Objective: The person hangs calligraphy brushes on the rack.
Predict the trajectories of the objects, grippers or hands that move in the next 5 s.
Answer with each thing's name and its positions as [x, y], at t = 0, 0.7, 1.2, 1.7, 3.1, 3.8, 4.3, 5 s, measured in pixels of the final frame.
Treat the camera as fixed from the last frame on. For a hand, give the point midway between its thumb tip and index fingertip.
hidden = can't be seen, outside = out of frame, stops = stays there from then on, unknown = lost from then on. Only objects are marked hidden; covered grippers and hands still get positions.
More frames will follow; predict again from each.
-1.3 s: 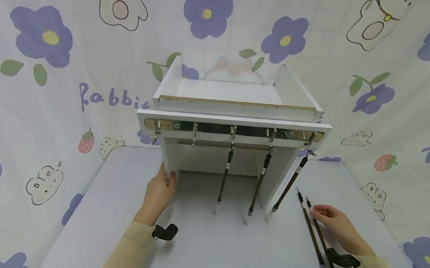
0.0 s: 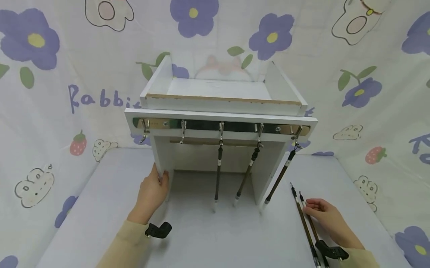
brown calligraphy brush: [313, 226] [312, 225] [312, 224] [312, 225] [322, 207] [318, 195] [307, 192] [272, 192]
right hand: [298, 198] [299, 197] [299, 197] [301, 200] [310, 183] [315, 177] [304, 178] [269, 177]

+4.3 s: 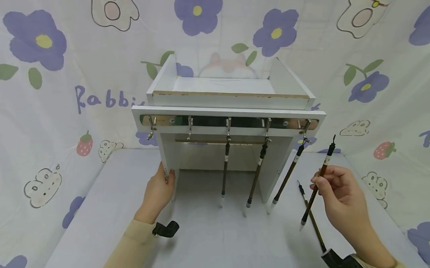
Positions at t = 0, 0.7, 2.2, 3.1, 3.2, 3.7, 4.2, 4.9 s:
brown calligraphy brush: [316, 188] [280, 188] [228, 182] [221, 181] [221, 182] [216, 183] [199, 180] [196, 175]
right hand: [313, 173] [278, 173] [224, 173] [216, 168] [217, 168] [216, 177] [203, 184] [201, 180]

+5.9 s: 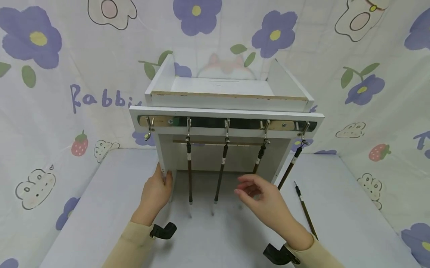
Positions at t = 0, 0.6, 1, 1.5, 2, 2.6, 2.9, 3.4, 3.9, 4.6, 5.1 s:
brown calligraphy brush: [309, 220] [309, 220] [309, 220] [309, 220] [309, 221] [308, 222] [308, 223] [307, 223] [310, 219] [311, 205] [312, 198]
right hand: [238, 182] [263, 183] [282, 185] [296, 189] [299, 197] [300, 201] [300, 203] [300, 203] [302, 200] [304, 183] [302, 178]

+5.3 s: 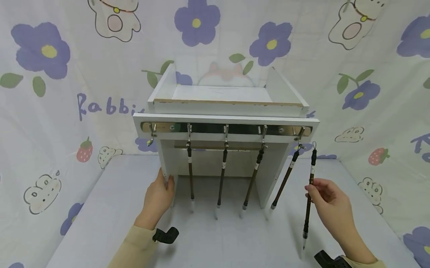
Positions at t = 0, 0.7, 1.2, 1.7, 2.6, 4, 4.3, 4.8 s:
brown calligraphy brush: [309, 197] [304, 193] [287, 191] [262, 191] [228, 188] [186, 186] stops
right hand: [303, 180] [298, 181] [282, 180] [259, 179] [224, 179] [186, 178] stops

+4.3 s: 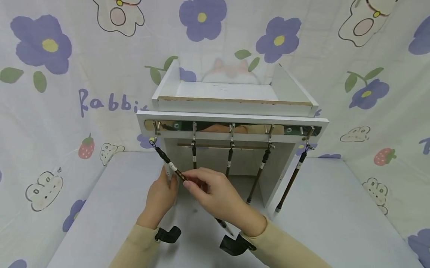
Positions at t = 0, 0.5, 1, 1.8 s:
brown calligraphy brush: [191, 187] [192, 186] [194, 183] [178, 184]
right hand: [190, 177] [190, 174] [202, 184] [199, 204]

